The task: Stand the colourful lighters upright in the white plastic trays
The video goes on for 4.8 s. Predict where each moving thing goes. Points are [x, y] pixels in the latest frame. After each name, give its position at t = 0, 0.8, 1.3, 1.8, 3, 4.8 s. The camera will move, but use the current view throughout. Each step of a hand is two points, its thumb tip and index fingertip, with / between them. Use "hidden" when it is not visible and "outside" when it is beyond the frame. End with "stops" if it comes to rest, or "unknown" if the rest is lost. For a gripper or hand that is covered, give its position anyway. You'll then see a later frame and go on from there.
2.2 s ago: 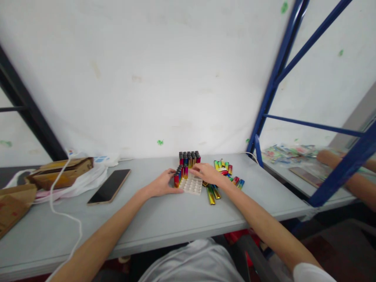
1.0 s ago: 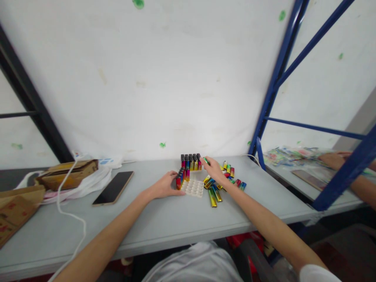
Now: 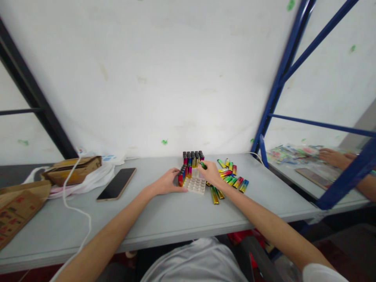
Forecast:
green and gold lighter: [203, 165] [191, 174] stops
green and yellow lighter: [221, 163] [221, 163] [219, 160] [217, 159] [199, 164] [188, 175]
right hand: [198, 165]/[203, 171] [187, 173]/[194, 178] [203, 159]/[205, 166] [215, 160]/[215, 158] [194, 163]/[197, 168] unknown

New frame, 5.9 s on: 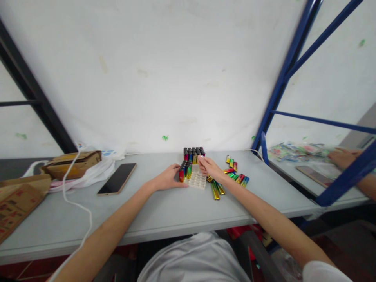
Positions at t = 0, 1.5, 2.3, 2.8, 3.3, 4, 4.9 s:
pink and gold lighter: [201, 161] [190, 173] [188, 172] [188, 172] hidden hidden hidden
gold rainbow lighter: hidden hidden hidden [209, 167] [210, 158] [204, 165] [202, 160]
right hand: [198, 156]/[200, 166] [188, 171]/[196, 176] [207, 163]/[209, 165] [212, 169]/[213, 168] [208, 151]/[207, 158] [202, 156]/[206, 167] [201, 154]/[198, 165]

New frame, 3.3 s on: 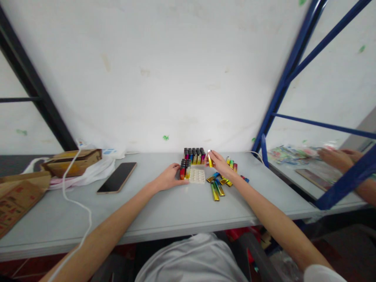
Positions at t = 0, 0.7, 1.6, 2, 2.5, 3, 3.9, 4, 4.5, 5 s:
gold rainbow lighter: [210, 159] [204, 165] [202, 160] [196, 175] [187, 175] stops
gold rainbow lighter: [228, 160] [228, 160] [228, 160] [228, 160] [228, 160] [228, 160] [221, 153] [221, 152] [215, 154] [206, 160]
right hand: [208, 152]/[207, 159] [202, 157]/[206, 168] [202, 154]/[198, 166] [191, 168]/[195, 171] [185, 174]/[189, 174] [186, 171]/[194, 176] [224, 156]/[221, 149] [221, 155]/[219, 149] [211, 150]/[214, 157] [203, 159]/[208, 165]

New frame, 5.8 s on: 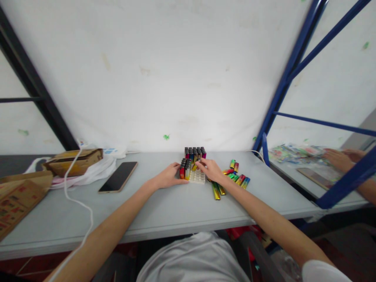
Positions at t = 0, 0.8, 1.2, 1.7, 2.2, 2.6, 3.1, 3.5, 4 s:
red and gold lighter: hidden [227, 172] [220, 165] [212, 158] [208, 160] [204, 161] [199, 169] [196, 168] [193, 167]
right hand: [196, 162]/[199, 168] [221, 164]/[222, 164] [223, 168]/[224, 168] [210, 151]/[209, 157] unknown

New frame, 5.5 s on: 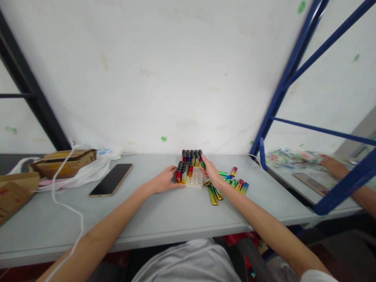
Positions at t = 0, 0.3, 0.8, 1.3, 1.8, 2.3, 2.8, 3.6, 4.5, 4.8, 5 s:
green and gold lighter: [203, 164] [203, 166] [198, 169] [193, 173] stops
blue, green and gold lighter: [213, 197] [213, 197] [213, 197] [213, 197] [213, 197] [213, 197] [213, 183] [206, 160] [205, 164] stops
right hand: [200, 155]/[204, 168] [201, 158]/[205, 169] [194, 163]/[194, 167] [190, 170]/[193, 171] [189, 173]/[192, 173] [210, 168]/[213, 172] [211, 185]/[210, 178] [201, 157]/[199, 162] [197, 162]/[202, 169] [201, 164]/[207, 170] [199, 163]/[206, 170]

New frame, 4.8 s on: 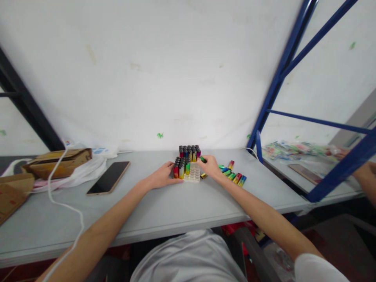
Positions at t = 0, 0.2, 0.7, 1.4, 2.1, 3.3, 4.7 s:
blue, green and gold lighter: [203, 159] [202, 159] [192, 171] [187, 170] [187, 170] [187, 170] hidden
red and gold lighter: [230, 165] [230, 165] [230, 165] [230, 165] [228, 159] [199, 157] [187, 173]
yellow, green and blue lighter: [221, 166] [221, 166] [221, 166] [221, 166] [221, 166] [221, 166] [212, 164]
right hand: [198, 159]/[204, 164] [196, 158]/[203, 164] [190, 165]/[197, 171] [194, 160]/[199, 166] [226, 160]/[227, 160] [195, 158]/[198, 165] [215, 167]/[216, 165]

